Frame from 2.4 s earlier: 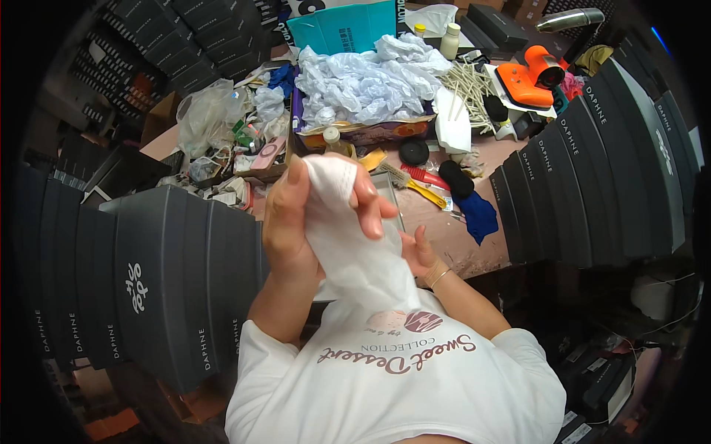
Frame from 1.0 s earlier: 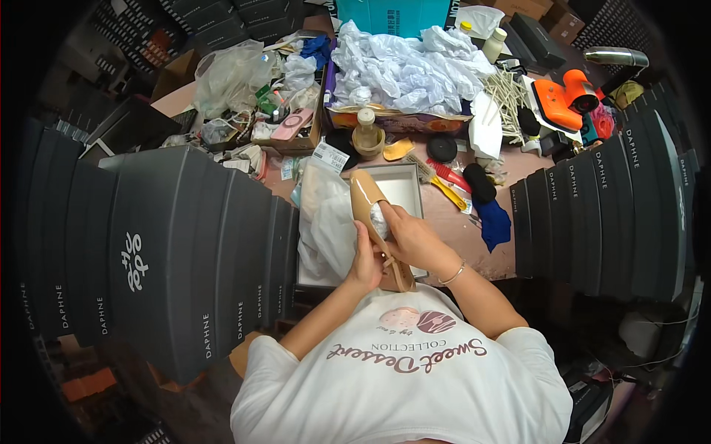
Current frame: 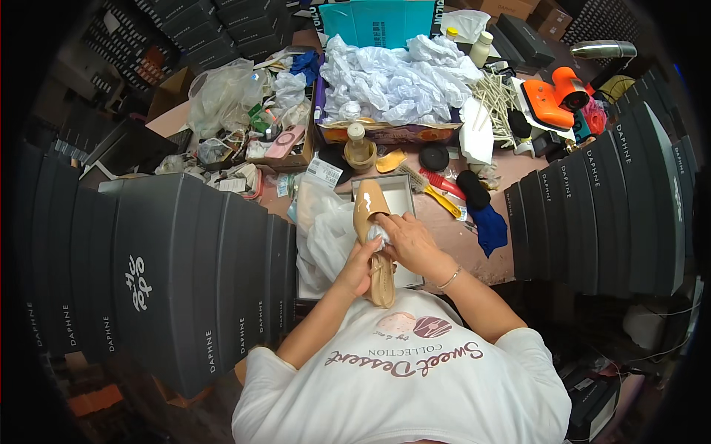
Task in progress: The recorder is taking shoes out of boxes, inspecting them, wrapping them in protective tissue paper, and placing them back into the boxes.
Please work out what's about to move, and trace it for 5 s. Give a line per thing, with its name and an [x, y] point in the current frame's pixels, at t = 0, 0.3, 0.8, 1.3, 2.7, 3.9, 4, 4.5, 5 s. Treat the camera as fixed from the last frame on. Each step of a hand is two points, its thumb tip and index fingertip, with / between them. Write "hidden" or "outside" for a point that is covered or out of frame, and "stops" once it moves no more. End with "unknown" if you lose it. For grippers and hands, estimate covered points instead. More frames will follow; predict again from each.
beige slingback heeled shoe: [374, 235] [379, 236] [371, 229] [399, 237] [377, 247] stops
beige slingback heeled shoe: hidden hidden hidden hidden [334, 207] [423, 233] [428, 223] [392, 216] [322, 240]
white fabric shoe bag: [310, 198] [310, 198] [310, 198] [310, 198] [335, 202] [324, 235] [333, 202] [335, 234] [335, 234]
white tissue paper wad: [378, 233] [384, 230] [376, 219] [399, 221] hidden hidden hidden hidden hidden
left hand: [376, 238]/[383, 229] [385, 237]/[382, 225] [363, 229]/[376, 223] [372, 226]/[412, 235] [298, 234]/[291, 213] [199, 320]/[216, 290] [253, 239]/[249, 240] [343, 245]/[344, 229] [323, 248]/[323, 243]
right hand: [384, 252]/[380, 217] [393, 240]/[388, 215] [373, 228]/[376, 210] [393, 226]/[403, 181] [385, 222]/[369, 208] [446, 252]/[443, 245] [444, 245]/[442, 243] [406, 246]/[404, 241] [432, 121]/[428, 118]

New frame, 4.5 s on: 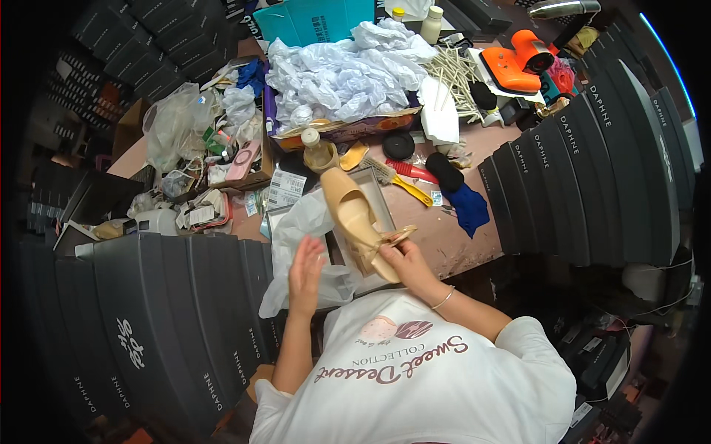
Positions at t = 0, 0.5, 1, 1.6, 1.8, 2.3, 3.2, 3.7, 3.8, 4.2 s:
beige slingback heeled shoe: [357, 247] [357, 247] [357, 247] [369, 219] [372, 224] [360, 219] stops
beige slingback heeled shoe: [358, 222] [298, 257] [294, 249] stops
white tissue paper sheet: hidden hidden hidden hidden hidden hidden [332, 167] [322, 182] [304, 188] [358, 218]
small crumpled tissue piece: hidden hidden hidden hidden hidden hidden [370, 148] [373, 162] [382, 161] hidden
left hand: [316, 259]/[314, 242] [302, 260]/[301, 255] [324, 267]/[312, 253] [386, 245]/[380, 225] [368, 234]/[351, 227] [368, 243]/[350, 225] [326, 178]/[325, 172] [287, 211]/[282, 207] [270, 220]/[266, 215] [350, 228]/[348, 229]
right hand: [382, 247]/[379, 241] [388, 109]/[383, 106] [387, 101]/[391, 97] [388, 110]/[386, 99] [389, 110]/[387, 99] [391, 105]/[390, 98] [351, 197]/[333, 175] [377, 160]/[372, 145] [388, 155]/[382, 143] [327, 129]/[331, 119]

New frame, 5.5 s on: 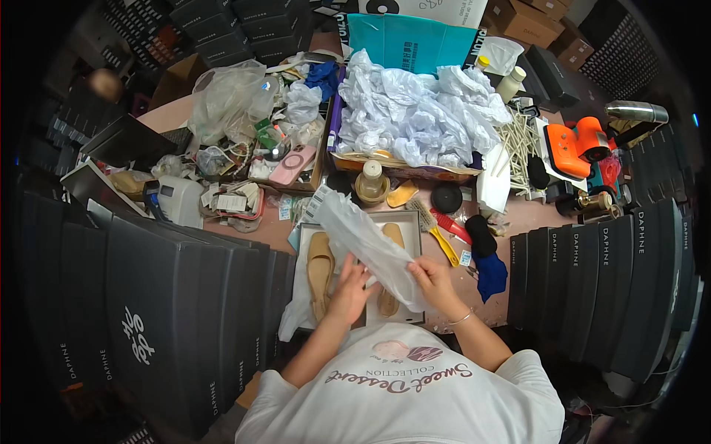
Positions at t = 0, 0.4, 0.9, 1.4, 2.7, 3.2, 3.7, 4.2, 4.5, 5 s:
white tissue paper sheet: [367, 246] [372, 261] [372, 256] [356, 264] [414, 257] [406, 279] [426, 308] [426, 308] [427, 258] [425, 258]
crumpled white tissue piece: hidden hidden [442, 160] [458, 148] [411, 197] [396, 213] [396, 215] [441, 230] [482, 186] hidden
left hand: [343, 264]/[352, 249] [361, 261]/[366, 249] [353, 259]/[349, 246] [329, 264]/[334, 253] [420, 218]/[425, 218] [394, 238]/[395, 226] [408, 257]/[399, 233] [399, 247]/[402, 242] [414, 243]/[416, 243] [411, 269]/[408, 263]
right hand: [410, 265]/[410, 268] [401, 271]/[401, 273] [447, 166]/[449, 161] [463, 145]/[466, 148] [433, 222]/[425, 211] [428, 244]/[425, 210] [402, 260]/[400, 251] [406, 275]/[411, 276] [480, 184]/[479, 172] [475, 210]/[516, 192]

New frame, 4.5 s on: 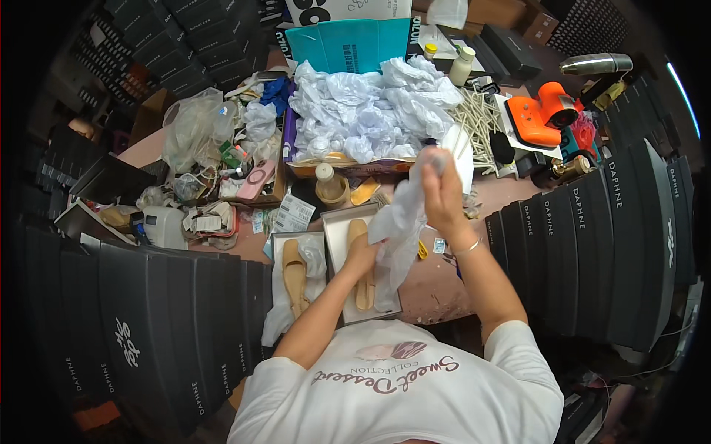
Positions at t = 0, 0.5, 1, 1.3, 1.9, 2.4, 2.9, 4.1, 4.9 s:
white tissue paper sheet: [394, 250] [400, 251] [400, 244] [390, 247] [365, 267] [376, 265] [359, 265] [363, 292] [363, 288]
left hand: [382, 237]/[386, 237] [382, 263]/[380, 258] [390, 268]/[393, 275] [354, 284]/[371, 291] [315, 274]/[327, 262] [349, 278]/[356, 271] [345, 302]/[348, 270] [349, 282]/[370, 271] [362, 305]/[368, 282]
right hand: [425, 167]/[422, 155] [437, 195]/[477, 171] [399, 260]/[399, 245] [394, 262]/[391, 257] [399, 268]/[390, 257] [384, 275]/[375, 268] [390, 280]/[383, 266] [396, 302]/[372, 285] [393, 306]/[378, 278]

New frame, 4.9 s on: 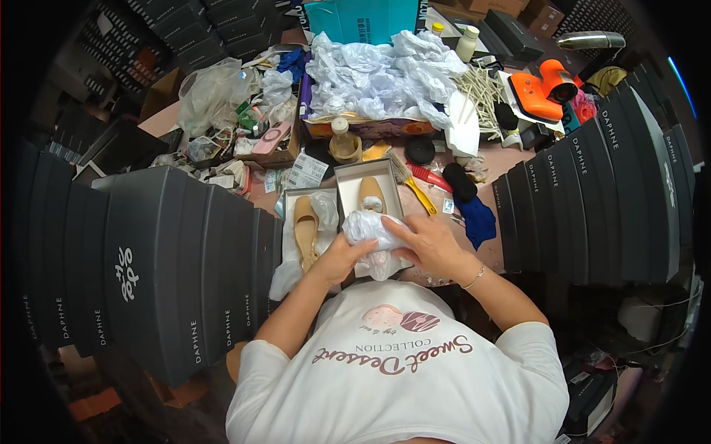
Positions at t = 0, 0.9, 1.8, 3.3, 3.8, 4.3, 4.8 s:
beige slingback heeled shoe: [306, 232] [306, 232] [314, 237] [353, 231] [336, 228] [350, 230] [353, 227]
white tissue paper sheet: [374, 236] [382, 260] [381, 288] [349, 202] [321, 198] [319, 226] [323, 228]
left hand: [374, 247]/[380, 226] [375, 263]/[378, 254] [313, 243]/[305, 239] [355, 248]/[350, 226] [320, 226]/[340, 218] [302, 231]/[320, 224] [284, 237]/[304, 236]
right hand: [405, 250]/[390, 218] [390, 254]/[382, 241] [382, 295]/[378, 277] [344, 207]/[351, 157] [354, 278]/[351, 231] [383, 247]/[374, 226] [417, 223]/[393, 228]

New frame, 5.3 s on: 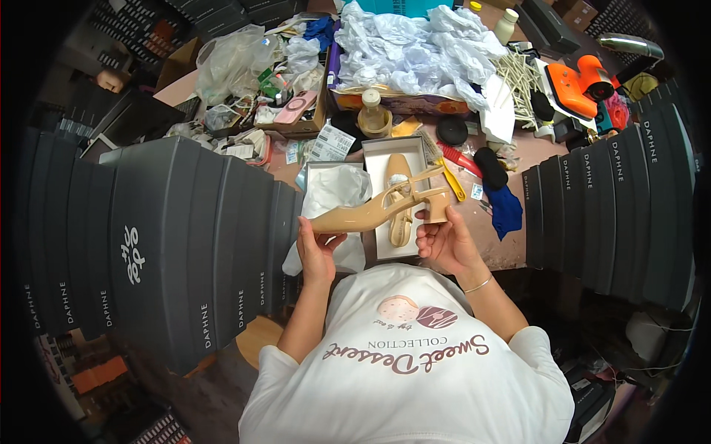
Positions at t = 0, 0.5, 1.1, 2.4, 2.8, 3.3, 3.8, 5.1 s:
beige slingback heeled shoe: [400, 200] [400, 200] [400, 200] [382, 232] [382, 215] [385, 222] [382, 232] [367, 217]
beige slingback heeled shoe: [372, 211] [362, 207] [319, 205] [328, 188] stops
white tissue paper wad: [399, 183] [399, 183] [399, 183] [375, 204] hidden hidden hidden hidden
left hand: [300, 220]/[323, 216] [288, 189]/[305, 165] [312, 162]/[288, 143] [362, 184]/[384, 189] [371, 179]/[394, 182] [375, 175]/[414, 179] [379, 184]/[405, 191] [353, 174]/[387, 170]
right hand: [453, 204]/[419, 216] [437, 220]/[410, 251] [404, 219]/[418, 206] [397, 298]/[385, 257] [388, 299]/[377, 275] [502, 208]/[504, 210] [480, 211]/[481, 210] [436, 185]/[421, 179]

